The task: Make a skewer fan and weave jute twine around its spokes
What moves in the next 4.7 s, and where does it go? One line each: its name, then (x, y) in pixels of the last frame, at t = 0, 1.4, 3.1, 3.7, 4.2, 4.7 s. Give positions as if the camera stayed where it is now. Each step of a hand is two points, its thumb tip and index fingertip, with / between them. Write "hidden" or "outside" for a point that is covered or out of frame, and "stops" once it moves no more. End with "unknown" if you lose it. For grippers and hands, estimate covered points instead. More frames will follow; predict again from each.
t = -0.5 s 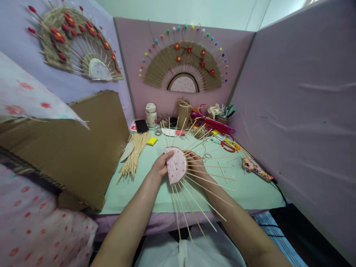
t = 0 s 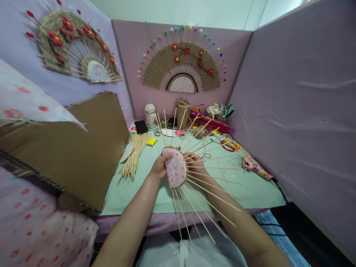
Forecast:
skewer fan with pink semicircle base: (177, 168) (176, 166) (169, 162) (172, 163) (180, 169) (177, 163)
jute twine strand: (203, 155) (194, 153) hidden (195, 151) stops
left hand: (174, 154)/(175, 149) (171, 153)/(172, 148) (163, 150)/(166, 145) (167, 151)/(169, 147) (177, 156)/(178, 154) (174, 155)/(177, 150)
right hand: (182, 158)/(184, 158) (190, 157)/(191, 156) unknown

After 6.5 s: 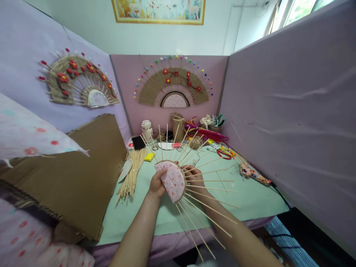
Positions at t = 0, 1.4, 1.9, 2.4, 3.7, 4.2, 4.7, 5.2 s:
jute twine strand: (194, 163) (209, 150) (209, 149) (210, 148) (196, 170) stops
right hand: (182, 169)/(181, 169) (213, 144)/(212, 140) (213, 142)/(214, 140) (214, 141)/(215, 139) (183, 189)/(180, 182) (181, 178)/(180, 176) (183, 177)/(182, 176) (183, 181)/(183, 176)

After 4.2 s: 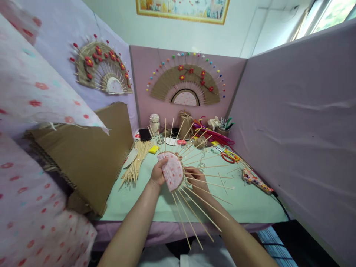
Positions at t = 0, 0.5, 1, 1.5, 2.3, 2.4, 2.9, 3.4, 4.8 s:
jute twine strand: (200, 165) (201, 166) (201, 166) (203, 167) (203, 167) (203, 166) (203, 166) (203, 167) (208, 169)
left hand: (169, 159)/(175, 156) (168, 159)/(178, 155) (170, 160)/(176, 159) (176, 166)/(179, 160) (173, 167)/(177, 160) (173, 166)/(177, 159) (172, 166)/(178, 157) (173, 166)/(179, 159) (173, 166)/(181, 161)
right hand: (184, 172)/(183, 170) (186, 172)/(185, 170) (186, 175)/(185, 171) (188, 171)/(189, 166) (185, 177)/(186, 169) (185, 176)/(186, 169) (186, 176)/(186, 169) (189, 175)/(188, 170) (214, 173)/(213, 170)

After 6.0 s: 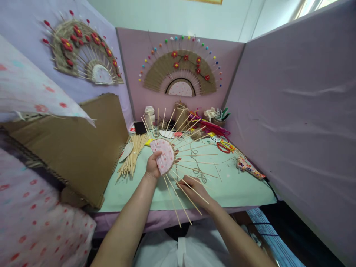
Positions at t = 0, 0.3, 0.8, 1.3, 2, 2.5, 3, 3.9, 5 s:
jute twine strand: (197, 171) (197, 171) (197, 171) (197, 171) (196, 172) (211, 164) (212, 170) (195, 174) (194, 174)
right hand: (179, 184)/(178, 188) (181, 183)/(180, 188) (182, 182)/(181, 187) (183, 182)/(182, 187) (187, 181)/(186, 184) (222, 155)/(220, 149) (223, 161)/(224, 153) (179, 186)/(174, 187) (183, 185)/(179, 185)

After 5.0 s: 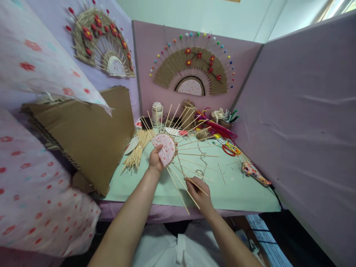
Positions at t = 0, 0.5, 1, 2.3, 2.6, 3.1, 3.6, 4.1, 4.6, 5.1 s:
skewer fan with pink semicircle base: (166, 148) (169, 149) (168, 148) (177, 144) (179, 142) (175, 147) (176, 148) (176, 148) (181, 149) (182, 150)
jute twine strand: (199, 172) (210, 172) (215, 168) (193, 169) (197, 166) (197, 171) (198, 173) (202, 172) (231, 171) (236, 171)
left hand: (163, 145)/(169, 139) (166, 146)/(173, 141) (166, 146)/(174, 141) (181, 147)/(180, 136) (185, 147)/(182, 139) (180, 148)/(183, 143) (181, 149)/(185, 143) (181, 150)/(184, 144) (187, 153)/(188, 147) (187, 154)/(188, 148)
right hand: (188, 182)/(183, 182) (223, 166)/(222, 158) (226, 169)/(230, 159) (185, 178)/(181, 178) (199, 174)/(194, 173) (198, 178)/(194, 177) (197, 180)/(192, 179) (207, 179)/(203, 177) (244, 174)/(241, 175) (249, 171)/(245, 171)

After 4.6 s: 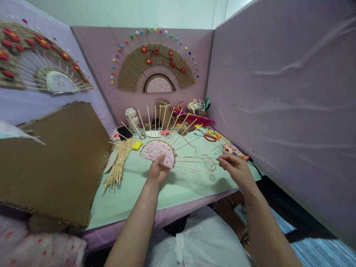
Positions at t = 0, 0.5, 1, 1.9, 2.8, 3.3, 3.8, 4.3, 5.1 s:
jute twine strand: (208, 160) (211, 159) (191, 172) (177, 176) (181, 159) stops
left hand: (165, 154)/(167, 148) (166, 155)/(167, 148) (158, 152)/(161, 147) (156, 152)/(160, 147) (158, 152)/(160, 147) (158, 152)/(160, 146) (165, 156)/(166, 149) (164, 156)/(166, 152) (164, 156)/(166, 152)
right hand: (219, 159)/(218, 161) (222, 156)/(220, 157) (193, 179)/(191, 181) (174, 191)/(170, 192) (170, 167)/(173, 163) (172, 166)/(170, 164) (173, 168)/(170, 164) stops

